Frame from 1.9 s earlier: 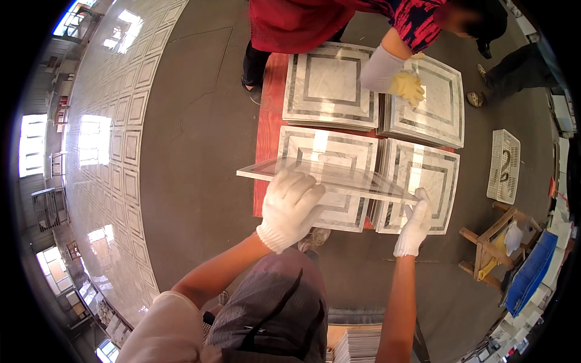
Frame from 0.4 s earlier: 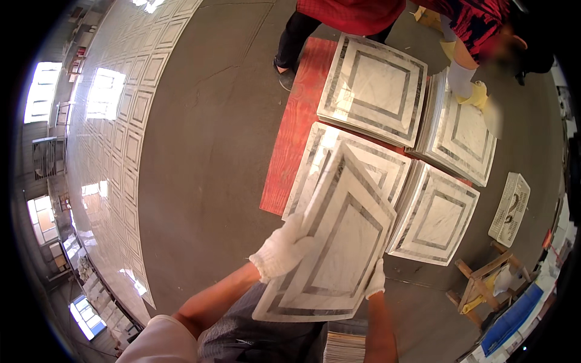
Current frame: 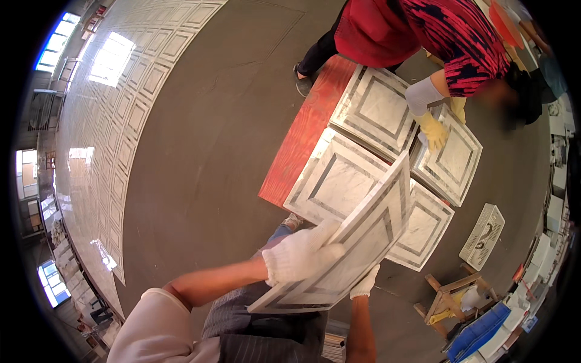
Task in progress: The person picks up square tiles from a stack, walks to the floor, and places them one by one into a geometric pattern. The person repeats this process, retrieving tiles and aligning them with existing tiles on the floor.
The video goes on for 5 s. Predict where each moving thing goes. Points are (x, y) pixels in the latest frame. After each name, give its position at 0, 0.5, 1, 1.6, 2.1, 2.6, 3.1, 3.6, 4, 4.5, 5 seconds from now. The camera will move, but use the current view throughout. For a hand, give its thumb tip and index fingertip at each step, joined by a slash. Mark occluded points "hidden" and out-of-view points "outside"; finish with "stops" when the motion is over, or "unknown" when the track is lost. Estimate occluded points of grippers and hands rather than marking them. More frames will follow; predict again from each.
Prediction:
white marble tile with gray square borders: (350, 250) (363, 273) (328, 276) (264, 295) (257, 316) (263, 330) (211, 320) (142, 293) (121, 285) (112, 295) (116, 311)
left hand: (338, 246)/(337, 235) (322, 297)/(351, 285) (238, 313)/(239, 292) (189, 259)/(211, 244) (184, 309)/(193, 280) (197, 338)/(195, 314) (178, 335)/(173, 319) (138, 317)/(138, 308) (132, 315)/(136, 310) (134, 326)/(138, 322) (135, 329)/(139, 328)
right hand: (379, 266)/(368, 258) (392, 267)/(377, 253) (404, 281)/(396, 272) (354, 356)/(348, 344) (336, 342)/(350, 330) (338, 337)/(350, 318) (292, 323)/(297, 303) (163, 278)/(157, 257) (112, 254)/(108, 241) (92, 265)/(92, 258) (97, 293)/(96, 285)

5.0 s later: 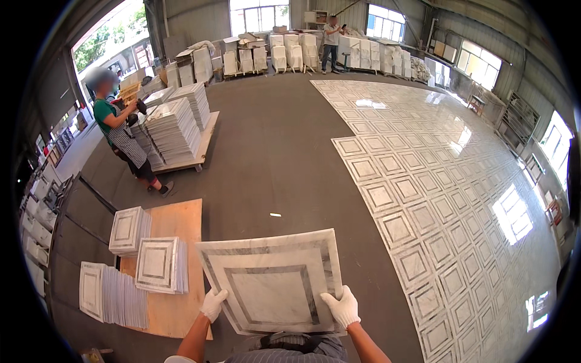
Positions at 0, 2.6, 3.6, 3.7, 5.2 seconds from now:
white marble tile with gray square borders: (272, 289) (300, 78) (331, 82) (333, 82) (334, 127)
left hand: (226, 293)/(227, 286) (282, 79)/(283, 83) (321, 77)/(320, 80) (323, 77)/(321, 80) (331, 120)/(328, 121)
right hand: (323, 295)/(335, 295) (314, 75)/(318, 78) (341, 85)/(343, 88) (342, 86)/(344, 89) (340, 134)/(338, 137)

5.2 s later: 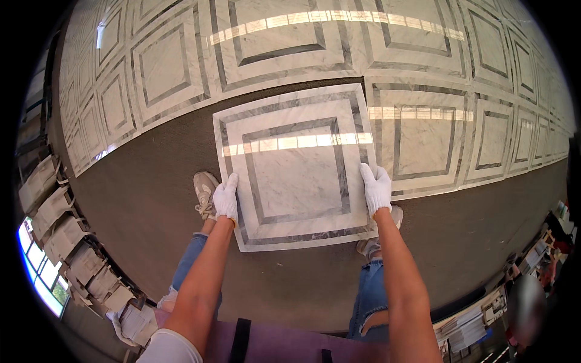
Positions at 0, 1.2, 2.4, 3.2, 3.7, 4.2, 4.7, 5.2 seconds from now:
white marble tile with gray square borders: (296, 170) (297, 155) (298, 154) (297, 153) (297, 155) (298, 154) (302, 147) (302, 147)
left hand: (234, 174)/(237, 181) (239, 156)/(241, 162) (239, 147)/(233, 145) (254, 206)/(250, 203) (252, 203)/(246, 201) (242, 170)/(238, 167) (289, 236)/(267, 199) outside
right hand: (364, 166)/(366, 170) (377, 135)/(381, 148) (360, 192)/(353, 205) (348, 206)/(348, 208) (346, 214)/(347, 213) (345, 215)/(348, 215) (402, 235)/(399, 225) (473, 357)/(474, 355)

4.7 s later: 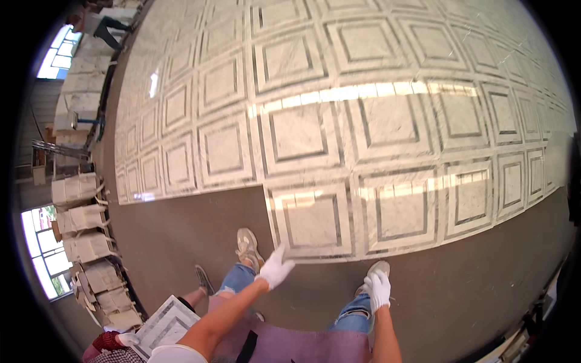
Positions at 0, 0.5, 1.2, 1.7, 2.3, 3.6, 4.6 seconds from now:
left hand: (292, 263)/(283, 243) outside/(219, 358) outside/(325, 355) outside/(487, 350) (534, 281)/(531, 276) unknown
right hand: (373, 274)/(373, 269) outside outside outside unknown

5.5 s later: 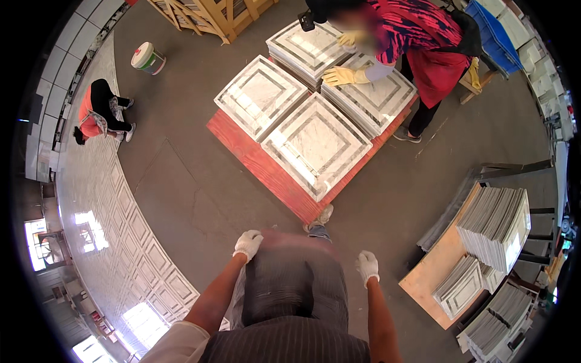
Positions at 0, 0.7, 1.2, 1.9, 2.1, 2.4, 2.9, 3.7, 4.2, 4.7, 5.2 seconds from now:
white marble tile with gray square borders: (316, 143) (315, 142) (315, 143) (318, 146) (319, 144) (319, 142) (316, 141) (320, 137) (327, 132) (340, 127) (330, 128)
thin white foam separator sheet: hidden hidden hidden hidden hidden hidden hidden hidden hidden (320, 163) (395, 215)
left hand: (261, 235)/(259, 233) (269, 153)/(264, 143) (269, 152)/(263, 147) (268, 151)/(262, 153) (269, 143)/(264, 149) (270, 138)/(267, 147) (266, 142)/(263, 151) (306, 138)/(306, 123) (325, 143)/(327, 120) (325, 139)/(325, 117) (317, 136)/(315, 126)
right hand: (361, 256)/(359, 255) (321, 202)/(327, 202) (319, 200)/(327, 202) (321, 195)/(333, 202) (321, 195)/(332, 203) (329, 194)/(332, 196) (350, 192)/(349, 194) (372, 174)/(364, 174) (396, 157)/(377, 160) (360, 175)/(353, 173) (397, 286)/(400, 281)

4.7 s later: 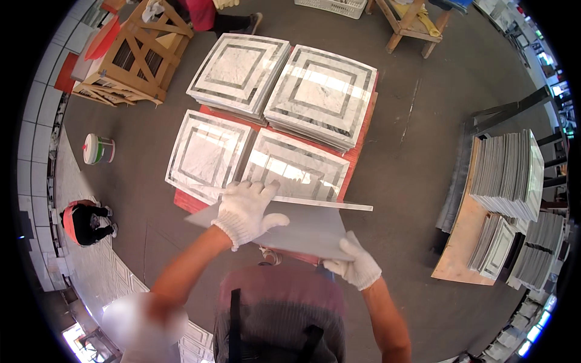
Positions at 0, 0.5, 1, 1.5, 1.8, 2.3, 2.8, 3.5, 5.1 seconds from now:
white marble tile with gray square borders: (295, 195) (284, 198) (286, 202) (284, 213) (278, 220) (284, 222) (282, 241) (288, 280) outside
thin white foam separator sheet: (295, 231) (400, 271) (378, 42) hidden hidden hidden hidden (258, 22) (258, 22)
left hand: (283, 219)/(273, 185) (274, 210)/(266, 198) (268, 212)/(266, 200) (268, 233)/(267, 221) (206, 217)/(199, 205) (231, 192)/(243, 195) (236, 220)/(245, 222) (218, 290)/(217, 277) outside
right hand: (346, 239)/(338, 230) (429, 313)/(431, 305) (457, 109)/(442, 103) (362, 211)/(342, 209) (359, 226)/(346, 225) (360, 220)/(342, 222) (337, 234)/(333, 237) (367, 283)/(373, 277) outside

